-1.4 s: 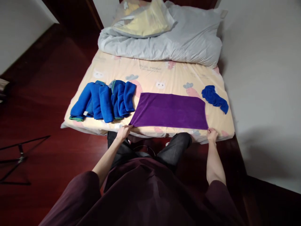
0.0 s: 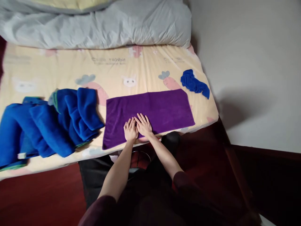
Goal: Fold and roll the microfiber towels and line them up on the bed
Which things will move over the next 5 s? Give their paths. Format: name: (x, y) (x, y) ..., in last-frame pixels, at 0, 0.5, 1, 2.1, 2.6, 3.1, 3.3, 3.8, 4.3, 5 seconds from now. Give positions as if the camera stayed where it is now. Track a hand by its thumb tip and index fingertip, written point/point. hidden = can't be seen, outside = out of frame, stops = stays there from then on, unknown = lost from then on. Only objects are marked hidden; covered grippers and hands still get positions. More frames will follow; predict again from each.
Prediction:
right hand: (137, 125)/(133, 117) (159, 117)/(159, 111) (183, 114)/(185, 108) (183, 113)/(185, 108) (183, 113)/(185, 108) (183, 113)/(184, 108) (183, 114)/(184, 108) (183, 114)/(185, 108) (183, 114)/(185, 108) (176, 97)/(179, 93)

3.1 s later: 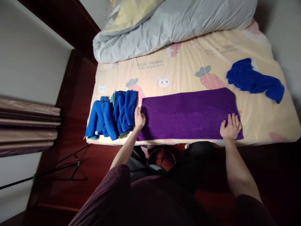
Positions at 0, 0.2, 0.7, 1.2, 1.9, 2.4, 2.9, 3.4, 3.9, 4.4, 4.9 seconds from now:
left hand: (145, 113)/(143, 107) (158, 111)/(158, 104) (161, 119)/(161, 111) (161, 122)/(161, 114) (161, 122)/(161, 114) (161, 122)/(161, 114) (161, 122)/(161, 114) (162, 122)/(161, 114) (162, 121)/(161, 114) (165, 152)/(164, 140) (161, 151)/(164, 141)
right hand: (225, 121)/(229, 114) (225, 121)/(228, 114) (225, 122)/(229, 114) (225, 122)/(230, 115) (218, 98)/(222, 93) (236, 88)/(241, 84) (216, 95)/(222, 89) (216, 114)/(219, 107) (229, 130)/(234, 123) (191, 163)/(191, 153) (183, 149)/(184, 144)

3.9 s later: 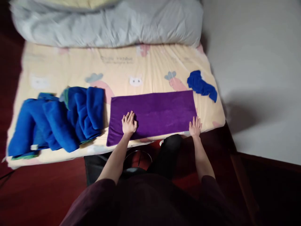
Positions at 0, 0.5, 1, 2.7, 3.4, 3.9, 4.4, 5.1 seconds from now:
purple microfiber towel: (154, 115) (154, 115) (154, 115) (154, 115) (153, 115) (158, 120) (184, 95) (245, 78)
left hand: (136, 121)/(135, 113) (141, 151)/(139, 140) (137, 151)/(139, 140) (155, 95)/(156, 92) (156, 89)/(156, 88) (158, 74)/(159, 73) outside unknown
right hand: (191, 123)/(194, 118) (165, 155)/(165, 146) (159, 144)/(159, 140) (158, 135)/(156, 133) (158, 137)/(157, 135) (177, 141)/(175, 143) unknown

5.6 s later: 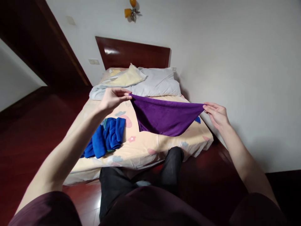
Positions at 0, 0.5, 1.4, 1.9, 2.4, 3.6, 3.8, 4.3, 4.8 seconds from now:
purple microfiber towel: (165, 117) (152, 123) (147, 127) (148, 134) stops
left hand: (134, 98)/(130, 94) (131, 104)/(127, 103) (131, 141)/(130, 139) (129, 150)/(127, 149) (129, 155)/(127, 153) (133, 158)/(136, 152) (130, 157)/(134, 153) (129, 155)/(132, 150) (130, 148)/(131, 147)
right hand: (202, 107)/(204, 104) (172, 105)/(174, 104) (163, 135)/(166, 136) (166, 143)/(169, 143) (167, 148)/(166, 147) (158, 152)/(154, 147) (163, 150)/(159, 146) (167, 147)/(164, 145) (165, 144)/(163, 142)

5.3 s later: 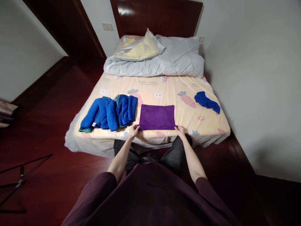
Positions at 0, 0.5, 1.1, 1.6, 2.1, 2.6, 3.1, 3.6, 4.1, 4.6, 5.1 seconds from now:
left hand: (140, 126)/(139, 126) (139, 126)/(139, 126) (139, 129)/(139, 130) (138, 129)/(138, 130) (139, 129)/(137, 129) (142, 136)/(144, 129) (138, 133)/(142, 127) (142, 130)/(143, 128) (140, 128)/(140, 130) stops
right hand: (174, 127)/(175, 128) (174, 127)/(176, 130) (174, 128)/(174, 129) (175, 129)/(174, 129) (175, 129)/(175, 128) (171, 134)/(170, 128) (175, 132)/(170, 128) (174, 129)/(172, 127) stops

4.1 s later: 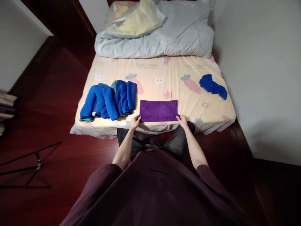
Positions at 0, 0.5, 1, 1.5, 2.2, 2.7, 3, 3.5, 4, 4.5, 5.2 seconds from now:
left hand: (141, 117)/(141, 118) (141, 117)/(140, 119) (141, 117)/(140, 118) (141, 117)/(140, 118) (143, 122)/(144, 118) (142, 123)/(145, 115) (141, 120)/(143, 115) (141, 117)/(141, 115) (139, 113)/(138, 116) (138, 115)/(137, 118) (139, 117)/(137, 116)
right hand: (176, 116)/(178, 119) (176, 116)/(178, 118) (176, 117)/(177, 118) (176, 118)/(177, 118) (175, 119)/(173, 116) (175, 121)/(173, 115) (177, 120)/(175, 114) (177, 118)/(175, 114) (176, 114)/(177, 117) (175, 114)/(176, 117) (175, 115)/(177, 114)

